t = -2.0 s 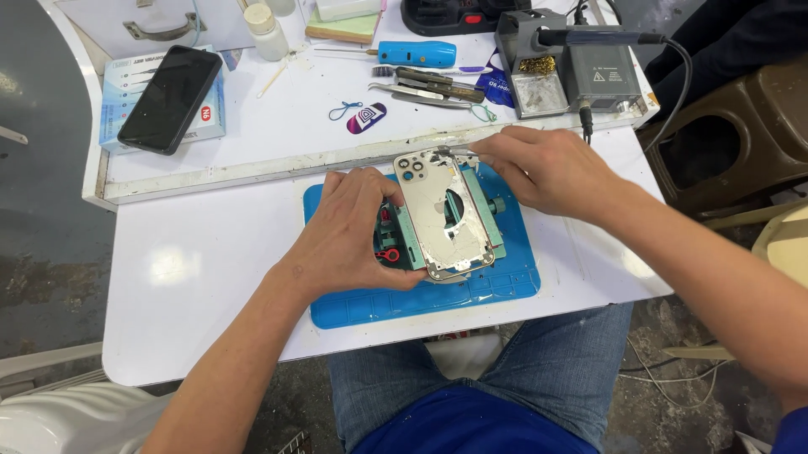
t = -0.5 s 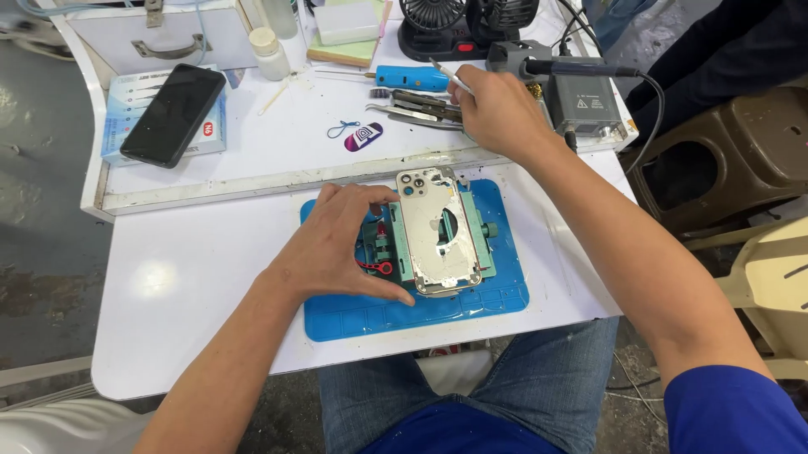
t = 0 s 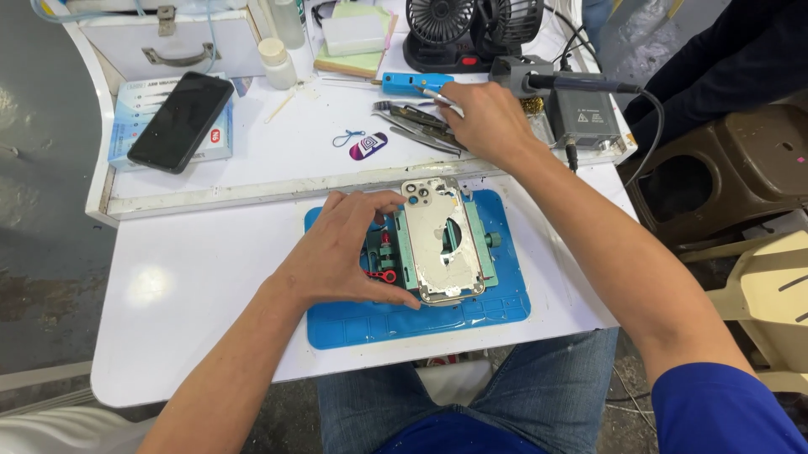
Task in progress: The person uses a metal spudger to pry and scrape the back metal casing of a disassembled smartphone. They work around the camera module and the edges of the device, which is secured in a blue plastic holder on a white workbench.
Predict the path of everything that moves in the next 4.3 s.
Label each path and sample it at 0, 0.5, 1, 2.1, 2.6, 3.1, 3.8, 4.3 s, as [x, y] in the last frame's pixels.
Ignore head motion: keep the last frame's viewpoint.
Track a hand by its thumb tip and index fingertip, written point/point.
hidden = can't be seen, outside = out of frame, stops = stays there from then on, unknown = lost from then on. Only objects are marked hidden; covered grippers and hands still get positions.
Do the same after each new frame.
metal spudger blade: [444, 101] [457, 109] [462, 101] [446, 94] [485, 101] [448, 104] [478, 106] [457, 127]
right hand: [445, 107]/[450, 112] [454, 116]/[445, 102] [465, 112]/[485, 126] [451, 104]/[473, 117] [479, 110]/[497, 130] [451, 119]/[470, 128] [475, 131]/[494, 138] [473, 139]/[444, 122]

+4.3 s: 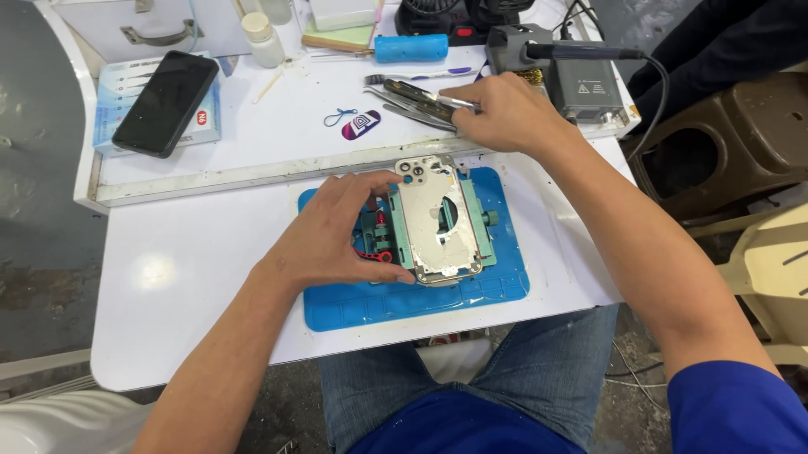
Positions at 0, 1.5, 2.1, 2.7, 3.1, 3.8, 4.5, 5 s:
metal spudger blade: [452, 101] [489, 167] [482, 168] [471, 165] [466, 166] [477, 165] [473, 164] [470, 168]
left hand: [407, 284]/[402, 181] [415, 292]/[411, 190] [414, 288]/[422, 188] [415, 287]/[421, 188] [414, 286]/[421, 186] [412, 282]/[410, 160] [403, 287]/[399, 168] [403, 287]/[399, 168]
right hand: [469, 113]/[439, 96] [480, 174]/[475, 161] [478, 168]/[465, 160] [482, 172]/[466, 161] [476, 170]/[461, 161] [488, 174]/[475, 161] [487, 173]/[472, 167] [488, 179]/[471, 173]

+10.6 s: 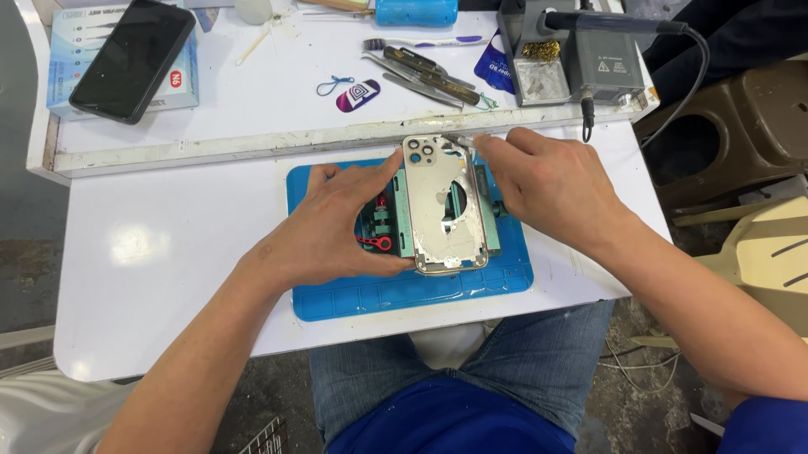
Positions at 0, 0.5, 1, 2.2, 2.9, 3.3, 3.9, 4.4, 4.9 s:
metal spudger blade: [475, 144] [480, 144] [483, 142] [485, 145] [492, 146] [487, 147] [478, 148] [476, 141] [472, 143]
right hand: [504, 158]/[485, 147] [492, 155]/[487, 149] [495, 152]/[487, 141] [495, 156]/[486, 141] [496, 152]/[488, 140] [496, 157]/[488, 144] [490, 162]/[480, 142] [490, 149]/[478, 134] [502, 140]/[480, 139]

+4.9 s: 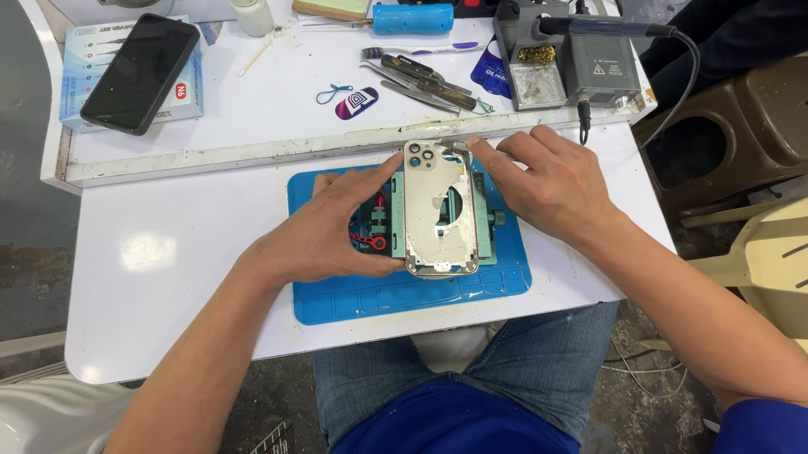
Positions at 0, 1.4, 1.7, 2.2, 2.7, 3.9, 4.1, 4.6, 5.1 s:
metal spudger blade: [467, 148] [477, 139] [481, 143] [502, 133] [533, 124] [524, 249] [521, 235] [505, 121] [455, 193]
disassembled white smartphone: [441, 208] [445, 206] [448, 209] [438, 212] [437, 213] [445, 210] [444, 211] [452, 195] [435, 196]
green phone clamp holder: [399, 218] [401, 216] [401, 226] [401, 226] [401, 226] [396, 226] [396, 227] [466, 240] [453, 246]
left hand: [402, 268]/[402, 152] [404, 281]/[406, 150] [405, 166]/[415, 142] [440, 138]/[432, 150] [447, 137]/[419, 141] [411, 165]/[423, 153] [415, 173]/[421, 145] [430, 238]/[396, 191] [400, 224]/[399, 193]
right hand: [497, 144]/[474, 143] [491, 149]/[472, 134] [493, 144]/[479, 138] [513, 143]/[502, 130] [528, 128]/[518, 118] [505, 262]/[517, 203] [503, 254]/[519, 190] [497, 135]/[489, 122] [445, 189]/[432, 182]

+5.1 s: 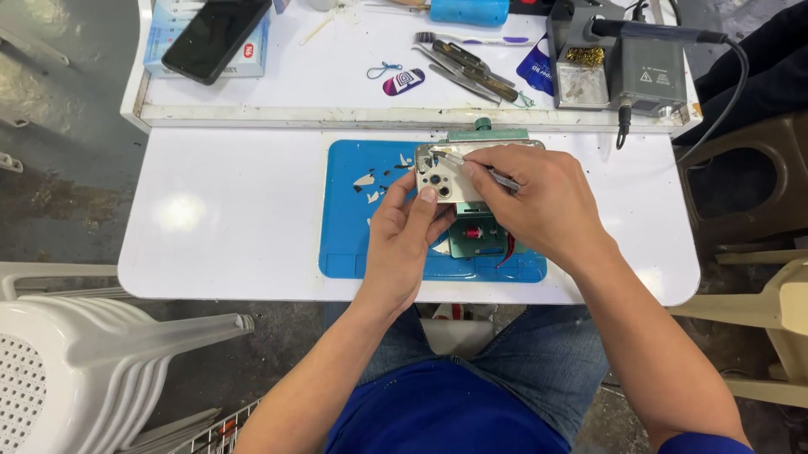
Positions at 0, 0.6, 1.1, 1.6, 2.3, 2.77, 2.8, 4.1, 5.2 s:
metal spudger blade: [485, 170] [484, 169] [467, 168] [469, 170] [470, 174] [464, 169] [463, 169] [470, 167] [484, 167]
right hand: [476, 165]/[464, 157] [482, 166]/[467, 165] [480, 171]/[464, 171] [481, 172]/[466, 173] [478, 172]/[465, 175] [475, 174]/[462, 178] [476, 174]/[462, 178] [482, 169]/[469, 176] [480, 167]/[475, 179]

